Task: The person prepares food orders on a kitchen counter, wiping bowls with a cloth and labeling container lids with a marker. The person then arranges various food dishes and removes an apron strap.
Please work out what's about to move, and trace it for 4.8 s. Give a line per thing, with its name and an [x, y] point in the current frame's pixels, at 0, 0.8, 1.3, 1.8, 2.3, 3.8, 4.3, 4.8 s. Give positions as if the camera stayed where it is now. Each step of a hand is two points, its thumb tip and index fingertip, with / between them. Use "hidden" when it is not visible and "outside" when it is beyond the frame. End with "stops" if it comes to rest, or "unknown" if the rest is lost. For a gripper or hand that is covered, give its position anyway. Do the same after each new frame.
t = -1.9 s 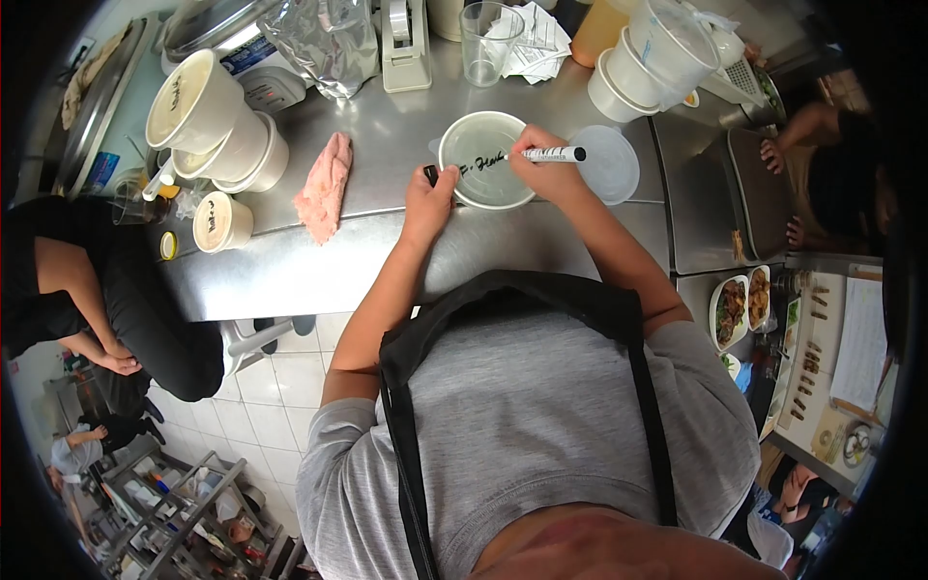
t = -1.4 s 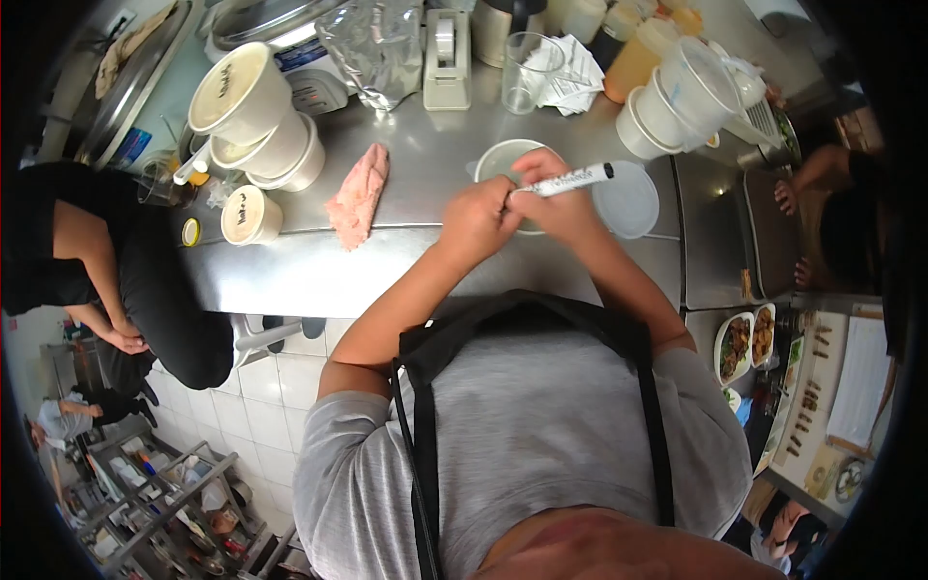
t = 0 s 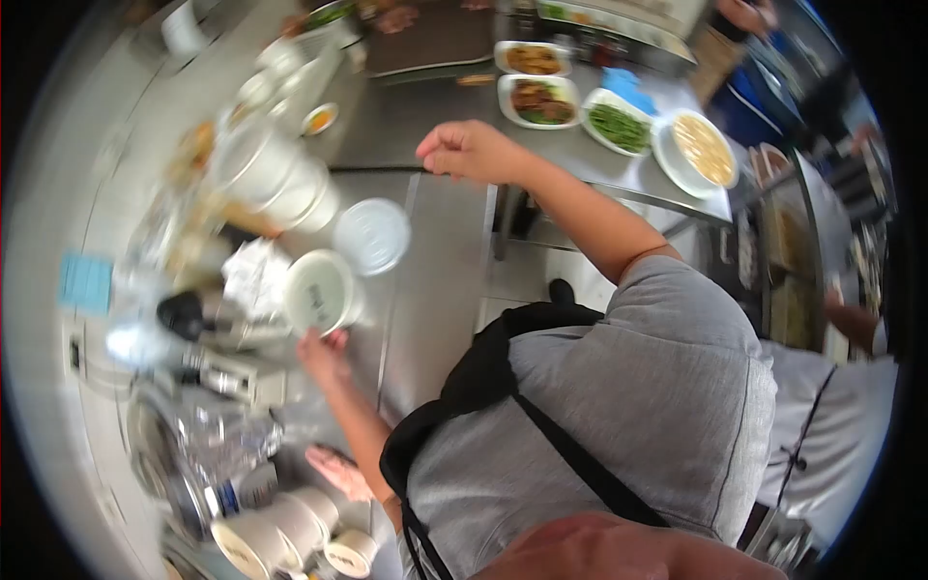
white takeout tub with labeled lid: [320, 293] [304, 277] stops
white bowl of yellow soup: [697, 152] [688, 160] [702, 150] [681, 105] [518, 88] [417, 122] stops
blue cloth: [628, 88] [628, 88] [628, 88] [628, 88] [628, 88] [520, 21] [435, 57] [462, 73]
left hand: [309, 326]/[312, 326] [664, 142]/[656, 154] [680, 136]/[668, 134] [659, 94]/[644, 94] [466, 98]/[470, 105] [364, 141]/[372, 144] stops
right hand: [430, 164]/[422, 157] [735, 152]/[715, 151] [734, 145]/[720, 148] [715, 90]/[698, 95] [554, 63]/[538, 74] [510, 22]/[502, 19] [416, 77]/[411, 81] [444, 78]/[436, 80]

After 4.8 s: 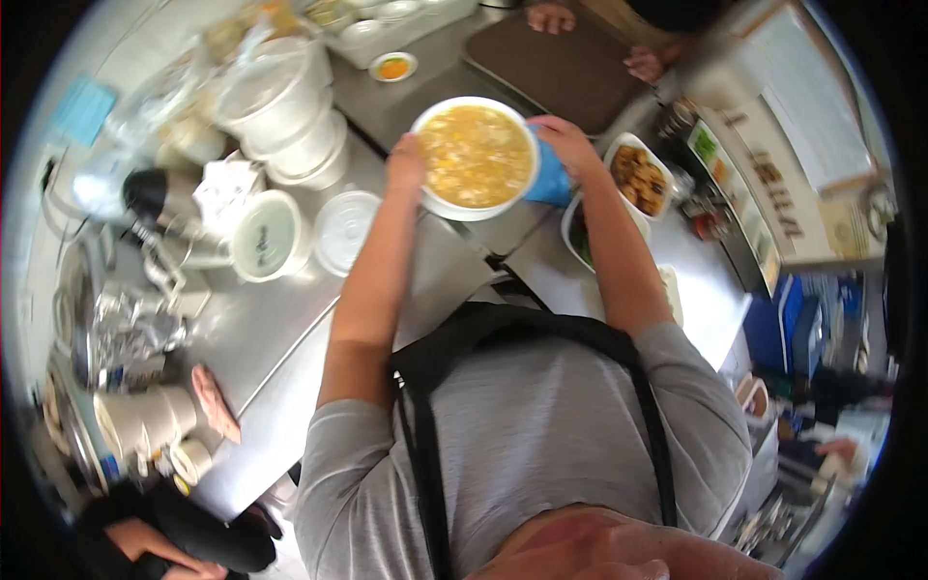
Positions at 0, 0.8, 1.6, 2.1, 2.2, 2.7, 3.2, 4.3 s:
blue cloth: [548, 174] [544, 162] [566, 194] stops
translucent squeeze bottle: hidden [169, 142] [128, 134] [402, 119] [447, 130] [603, 145] [605, 119] [234, 121]
left hand: [410, 135]/[420, 138] [185, 121]/[163, 144] [123, 120]/[93, 132] [383, 126]/[347, 53] [412, 142]/[385, 93] [331, 180]/[336, 158] [329, 189]/[333, 172] [238, 109]/[189, 85]
right hand: [539, 132]/[530, 126] [543, 123]/[538, 120] [540, 127]/[548, 109] [427, 206]/[434, 63] [486, 199]/[478, 84] [599, 161]/[567, 125] [595, 129]/[576, 108] [528, 150]/[532, 91]

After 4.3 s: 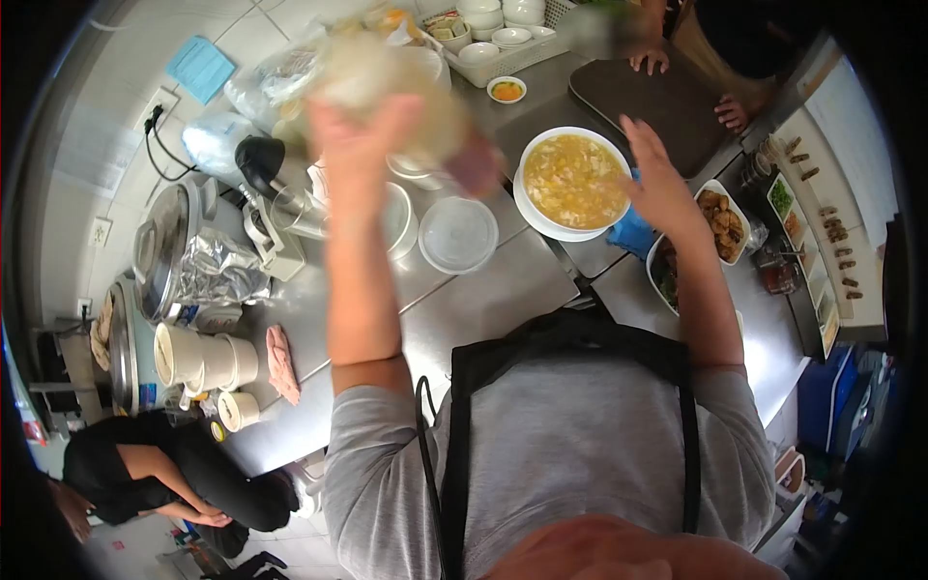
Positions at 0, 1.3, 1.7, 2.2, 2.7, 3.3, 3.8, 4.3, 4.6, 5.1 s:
blue cloth: [632, 232] [539, 231] [536, 205] [507, 169] [512, 119] [583, 221] [583, 227] [589, 245] stops
translucent squeeze bottle: [399, 104] [317, 114] [312, 118] [309, 116] [309, 116] hidden hidden hidden hidden hidden
left hand: [408, 95]/[359, 65] [338, 112]/[300, 128] [318, 101]/[280, 113] [289, 114]/[261, 114] [303, 136]/[287, 122] outside unknown
right hand: [625, 180]/[631, 128] [561, 226]/[557, 217] [557, 200]/[555, 189] [522, 161]/[520, 145] [495, 145]/[499, 141] [584, 268]/[590, 260] [594, 233]/[588, 215] [604, 146]/[608, 133] [599, 155]/[597, 140] [611, 163]/[607, 160]

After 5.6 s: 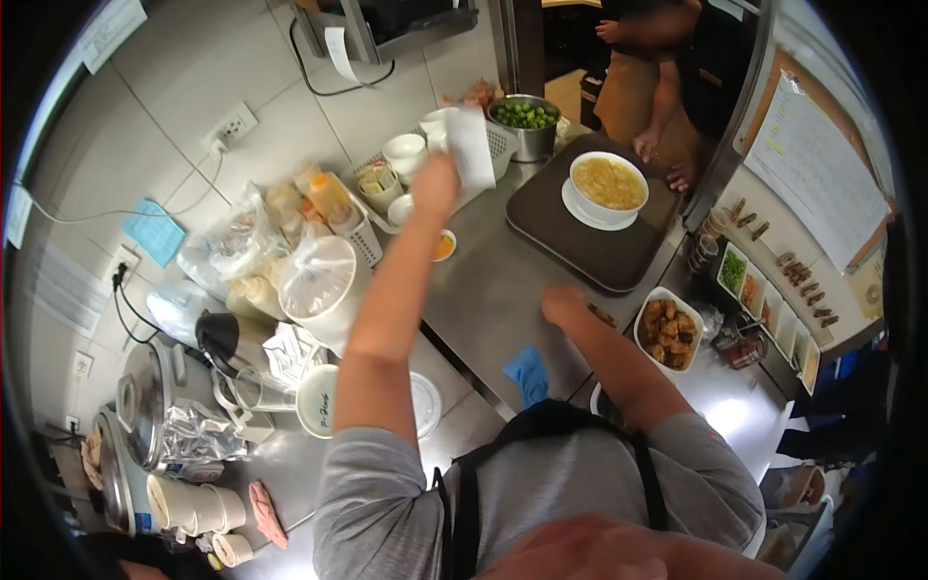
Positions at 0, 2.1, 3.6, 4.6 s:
metal tongs: hidden hidden [704, 471] [729, 488]
left hand: [448, 170]/[451, 158] [565, 379]/[564, 373] stops
right hand: [554, 306]/[556, 306] [810, 376]/[809, 375] [710, 492]/[716, 481] [741, 504]/[742, 500]

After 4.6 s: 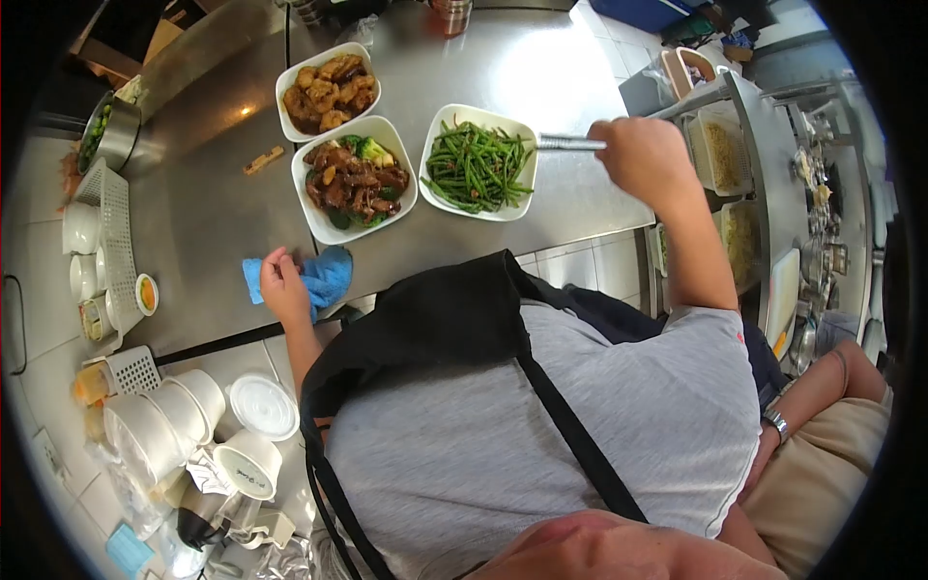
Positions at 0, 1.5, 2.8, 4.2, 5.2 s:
blue cloth: [316, 277] [316, 277] [316, 277] [222, 139] [218, 158]
white bowl of green beans: [478, 162] [478, 147] [203, 183] [217, 256] [222, 253]
wooden clothespin: [264, 159] [254, 180] hidden hidden hidden
left hand: [283, 255]/[283, 248] [255, 184]/[247, 182] [267, 427]/[264, 421] [201, 290]/[203, 280] [184, 262]/[190, 267]
right hand: [608, 145]/[605, 139] [502, 103]/[498, 107] [247, 232]/[246, 217] [184, 174]/[177, 175] [192, 223]/[193, 216]

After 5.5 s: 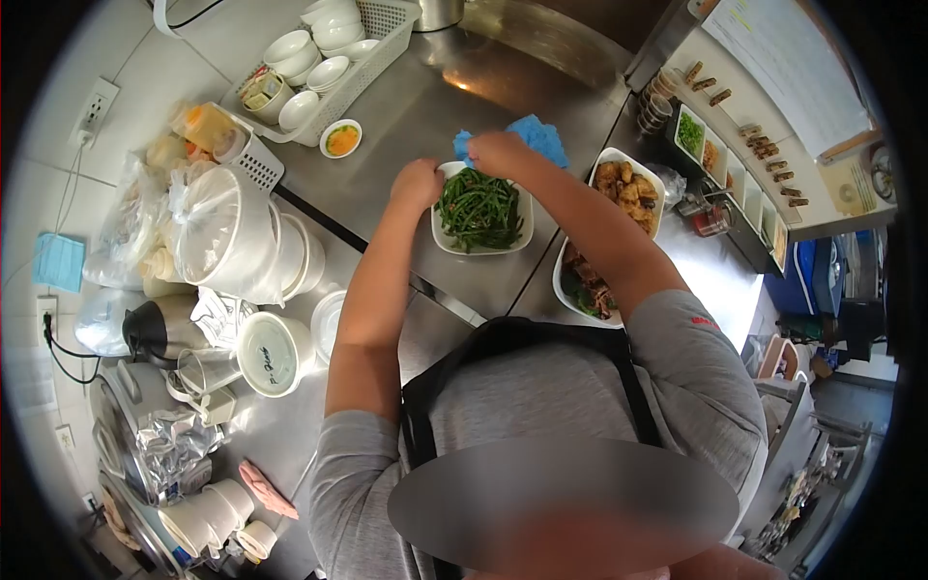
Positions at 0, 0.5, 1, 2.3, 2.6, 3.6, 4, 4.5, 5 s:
blue cloth: [525, 142] [527, 139] [541, 146] [459, 167] [510, 290] [647, 308] [649, 305] [635, 363] [654, 388]
white bowl of green beans: [481, 210] [484, 207] [477, 197] [527, 213] [538, 210] [542, 173] stops
wooden clothespin: hidden hidden [432, 267] [449, 305] [454, 287] hidden hidden [633, 358] hidden
left hand: [440, 174]/[434, 173] [429, 185]/[426, 193] [434, 219]/[436, 217] [468, 258]/[474, 253] [481, 242]/[486, 238] [485, 201]/[489, 197] [514, 250]/[521, 233] [687, 321]/[679, 311] [682, 308]/[669, 303]
right hand: [480, 164]/[475, 156] [491, 158]/[494, 150] [516, 161]/[524, 163] [552, 162]/[527, 153] [546, 237]/[521, 245] [634, 337]/[646, 319] [640, 329]/[653, 309] [637, 382]/[644, 370] [665, 407]/[664, 400]

